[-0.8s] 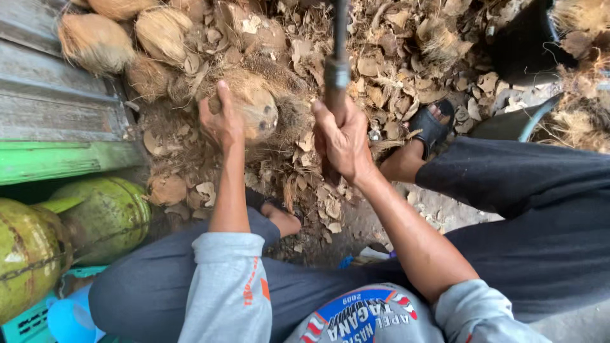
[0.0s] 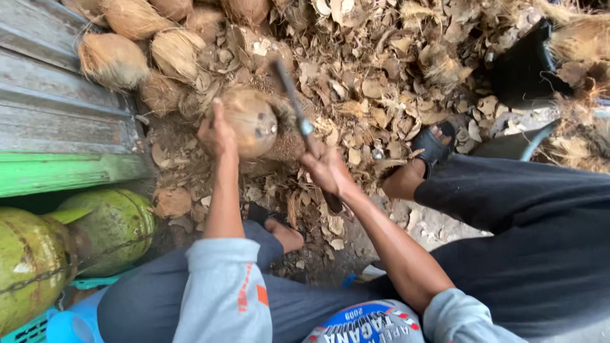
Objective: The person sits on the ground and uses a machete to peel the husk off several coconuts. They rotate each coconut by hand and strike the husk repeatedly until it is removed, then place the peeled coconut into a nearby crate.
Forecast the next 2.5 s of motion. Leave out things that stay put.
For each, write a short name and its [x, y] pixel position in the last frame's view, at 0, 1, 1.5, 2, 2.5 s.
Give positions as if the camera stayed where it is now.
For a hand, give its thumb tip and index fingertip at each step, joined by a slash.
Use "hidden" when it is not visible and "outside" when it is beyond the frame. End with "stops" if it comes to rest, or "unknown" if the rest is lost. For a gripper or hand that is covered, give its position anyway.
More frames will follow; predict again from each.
wooden-handled hatchet: [307, 133] [356, 111] [349, 105] stops
partly husked coconut: [246, 122] [260, 138] [261, 147] [252, 146] [259, 138]
left hand: [216, 101]/[223, 107] [235, 122]/[229, 120] [234, 143]/[215, 124] [249, 135]/[213, 134] [266, 122]/[222, 122]
right hand: [303, 153]/[313, 164] [341, 127]/[360, 116] [282, 163]/[294, 144] [269, 178]/[274, 166] [273, 173]/[281, 174]

